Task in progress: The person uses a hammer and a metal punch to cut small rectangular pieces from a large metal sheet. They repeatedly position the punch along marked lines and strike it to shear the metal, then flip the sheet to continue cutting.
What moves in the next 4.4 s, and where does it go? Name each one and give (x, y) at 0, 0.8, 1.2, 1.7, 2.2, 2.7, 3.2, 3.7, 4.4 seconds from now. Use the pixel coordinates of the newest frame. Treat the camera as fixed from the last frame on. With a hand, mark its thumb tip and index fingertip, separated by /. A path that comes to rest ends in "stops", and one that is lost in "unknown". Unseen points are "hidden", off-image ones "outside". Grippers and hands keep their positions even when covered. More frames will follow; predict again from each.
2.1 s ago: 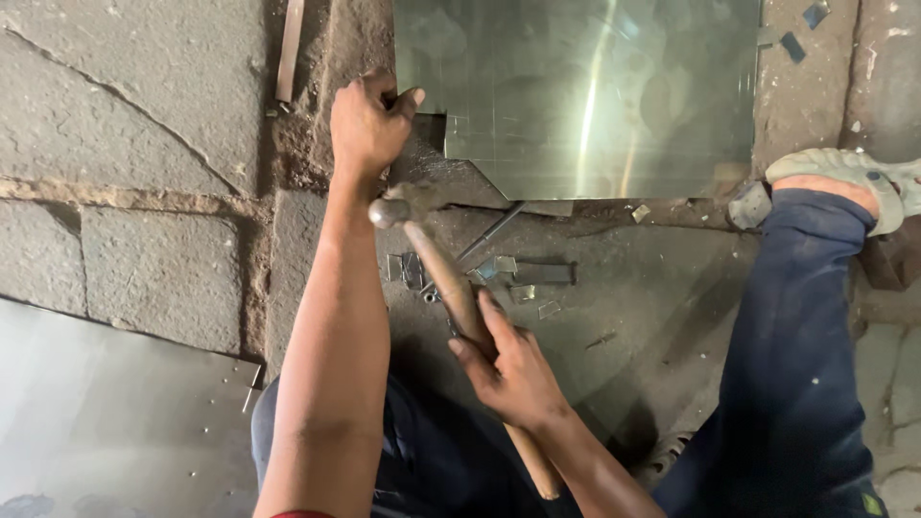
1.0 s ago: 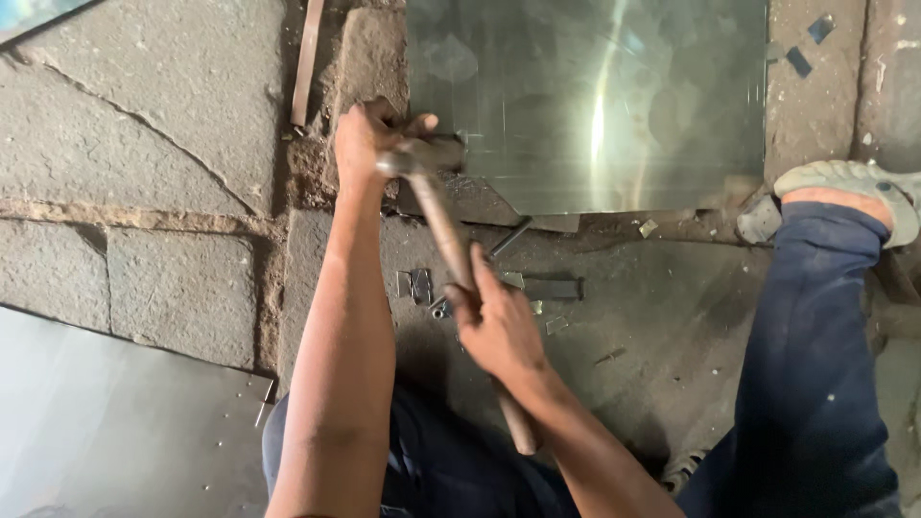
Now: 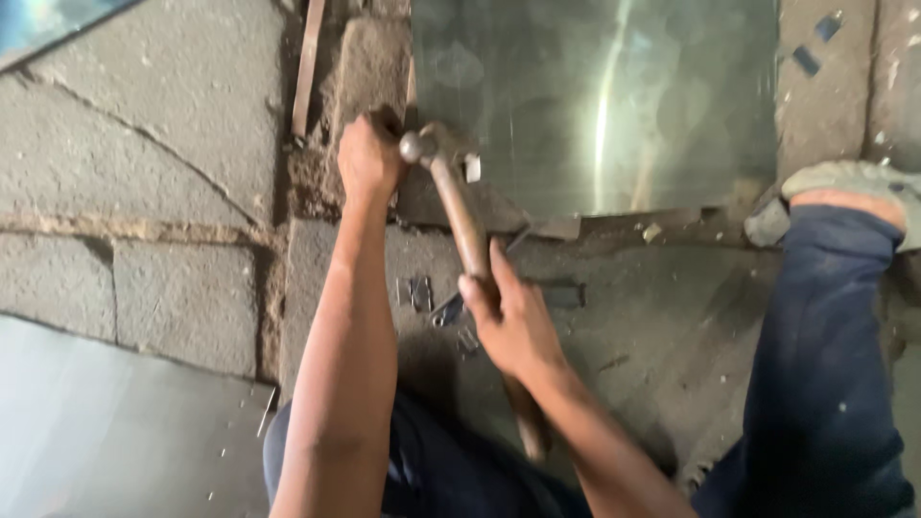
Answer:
ball-peen hammer with wooden handle: (472, 256) (464, 286) (513, 249) (527, 225) (530, 230) (522, 242) (524, 251) (532, 256) (510, 226)
left hand: (401, 132)/(397, 129) (437, 125)/(395, 137) (436, 126)/(392, 131) (435, 128)/(393, 136) (435, 126)/(392, 129) (435, 126)/(391, 132) (434, 123)/(390, 131) (423, 113)/(392, 129) (419, 116)/(389, 143)
right hand: (466, 286)/(495, 247) (474, 320)/(491, 262) (519, 269)/(519, 280) (527, 234)/(520, 228) (532, 246)/(527, 236) (532, 262)/(528, 264) (538, 280)/(529, 277) (535, 279)/(526, 282) (513, 243)/(506, 234)

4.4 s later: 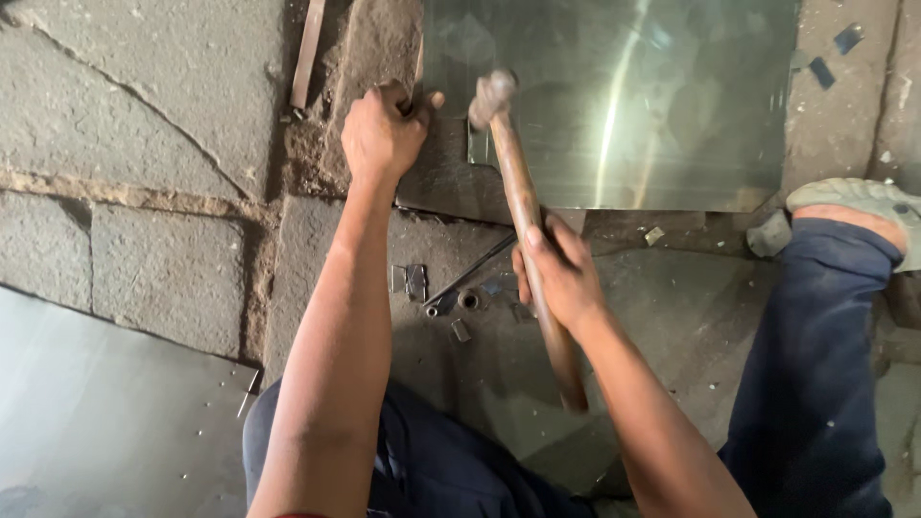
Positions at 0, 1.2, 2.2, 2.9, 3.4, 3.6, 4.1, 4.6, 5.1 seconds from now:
ball-peen hammer with wooden handle: (527, 216) (548, 334) (548, 334) (548, 334) (548, 334) (548, 334) (548, 334) (560, 346) (571, 259)
large dark metal sheet with notched corners: (610, 94) outside (206, 118) outside outside outside outside outside outside
left hand: (441, 93)/(407, 119) (463, 100)/(457, 122) (506, 379)/(511, 385) (556, 427)/(560, 422) (121, 151)/(127, 172) (133, 130)/(151, 170) (117, 133)/(123, 161) (396, 172)/(398, 179) (425, 206)/(428, 149)
right hand: (530, 233)/(521, 224) (651, 188)/(626, 200) (668, 216)/(617, 213) outside (700, 322)/(686, 309) (670, 327)/(660, 316) (646, 338)/(641, 322) (567, 355)/(560, 329) (565, 293)/(597, 249)

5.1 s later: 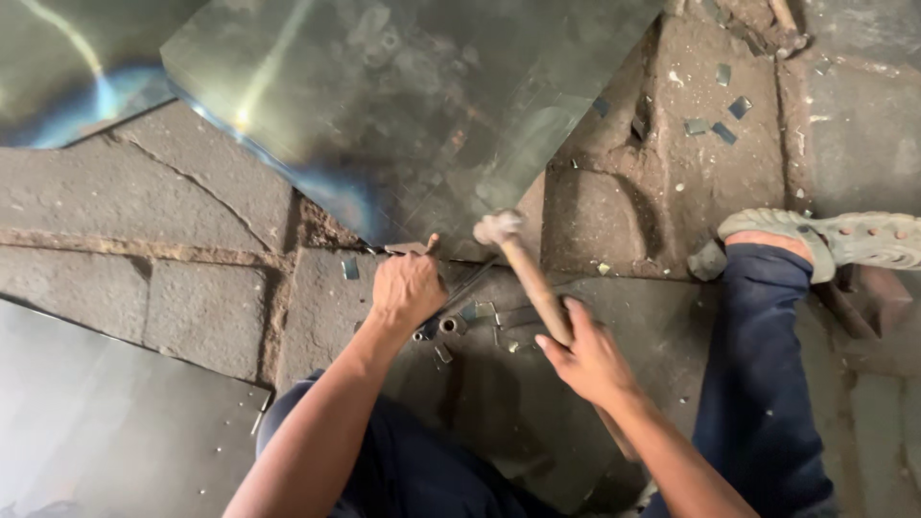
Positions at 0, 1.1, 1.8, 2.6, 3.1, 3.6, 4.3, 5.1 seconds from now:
ball-peen hammer with wooden handle: (551, 314) (516, 257) (557, 257) (546, 326) (553, 331) (582, 303) (555, 384) hidden
thin steel punch: (460, 294) hidden (396, 177) (414, 217) (409, 219) (420, 217) (325, 206) (357, 148)
large dark metal sheet with notched corners: (410, 79) (410, 79) (410, 79) (410, 79) (410, 79) (410, 79) (424, 100) (427, 60)
left hand: (429, 274)/(431, 234) (438, 303)/(431, 292) (423, 196)/(395, 182) (431, 233)/(425, 224) (435, 230)/(423, 223) (443, 234)/(431, 225) (356, 215)/(347, 224) (387, 159)/(390, 160)
right hand: (540, 334)/(564, 298) (511, 296)/(532, 285) (541, 306)/(570, 297) (534, 348)/(557, 334) (539, 354)/(550, 340) (569, 348)/(576, 314) (560, 397)/(555, 400) (562, 169)/(569, 180)

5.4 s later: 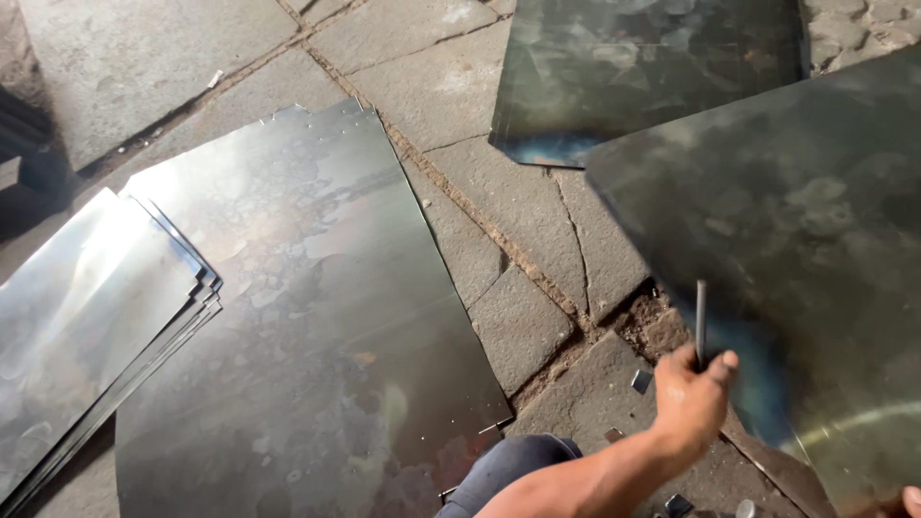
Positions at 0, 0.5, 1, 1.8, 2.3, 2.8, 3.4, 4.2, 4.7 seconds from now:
thin steel punch: (701, 334) (657, 402) (715, 444) (720, 452) (731, 450) (723, 458) stops
large dark metal sheet with notched corners: (799, 252) (701, 273) (762, 339) (801, 356) (794, 368) (777, 376) (766, 377) stops
left hand: (731, 356)/(730, 368) (660, 428)/(668, 434) (716, 466)/(713, 421) (728, 477)/(723, 429) (724, 479)/(724, 428) (719, 479)/(720, 429) (716, 478)/(717, 429) stops
right hand: (864, 452)/(867, 470) (779, 494)/(788, 504) outside outside outside outside outside outside outside

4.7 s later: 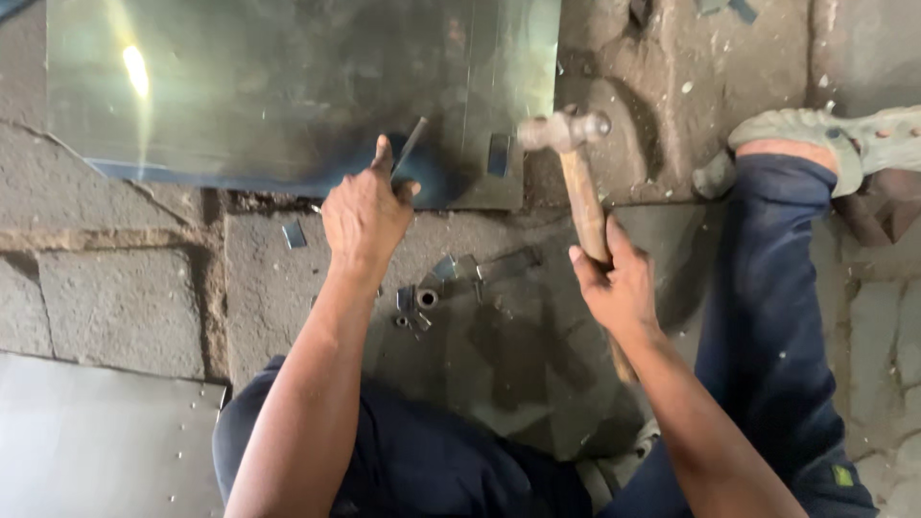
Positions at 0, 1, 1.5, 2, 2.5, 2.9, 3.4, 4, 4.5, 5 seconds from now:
ball-peen hammer with wooden handle: (590, 230) (565, 233) (562, 232) (561, 206) (558, 209) (561, 223) (578, 279) stops
thin steel punch: (403, 155) (436, 158) (443, 156) (460, 189) (458, 188) (461, 186) (436, 180) (401, 102) (332, 79) (155, 167)
large dark metal sheet with notched corners: (302, 79) (288, 155) (289, 151) (301, 124) (292, 125) (299, 110) (323, 10) outside outside (457, 54)
left hand: (412, 191)/(377, 141) (427, 184)/(411, 133) (432, 184)/(427, 140) (455, 206)/(454, 164) (451, 204)/(450, 162) (438, 213)/(455, 160) (426, 213)/(407, 150) (445, 152)/(365, 98) (379, 98)/(383, 121) (182, 158)/(217, 128)
right hand: (572, 246)/(601, 213) (554, 245)/(581, 203) (548, 255)/(576, 217) (549, 225)/(579, 186) (546, 230)/(575, 191) (549, 239)/(570, 203) (576, 142)/(587, 150) outside outside unknown

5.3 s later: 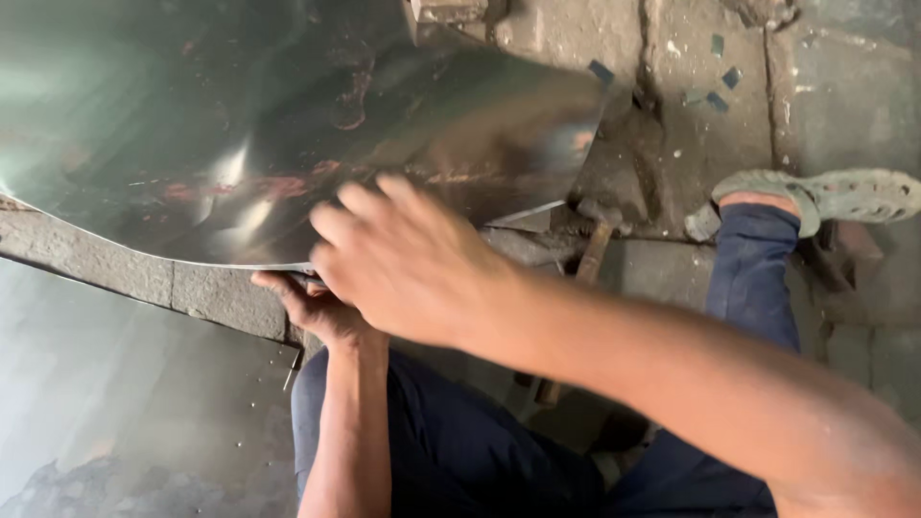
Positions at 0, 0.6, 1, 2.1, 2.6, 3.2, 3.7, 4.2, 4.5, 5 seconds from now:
ball-peen hammer with wooden handle: (586, 273) (586, 273) (586, 273) (586, 273) (586, 273) (586, 273) (586, 273) (558, 264) (558, 264) (574, 231)
thin steel punch: (308, 279) (378, 316) (405, 391) (384, 274) (362, 251) (373, 254) (379, 264) (446, 208) (420, 155) (432, 160)
large dark metal sheet with notched corners: (288, 122) (332, 148) (360, 158) (281, 117) (289, 123) (287, 123) (287, 123) (325, 132) stops
left hand: (272, 276)/(294, 240) (372, 287)/(386, 292) (382, 353)/(389, 356) (399, 247)/(397, 242) (378, 222)/(379, 228) (389, 222)/(389, 232) (390, 233)/(394, 237) (456, 206)/(460, 239) (445, 163)/(435, 156) (451, 173)/(443, 166)
right hand: (351, 265)/(370, 254) (470, 327)/(450, 294) (496, 390)/(485, 352) (520, 307)/(522, 294) (465, 244)/(470, 233) (503, 238)/(513, 221) (555, 264)/(567, 259) (540, 274)/(568, 268) (548, 277)/(568, 270) (575, 285)/(576, 272)

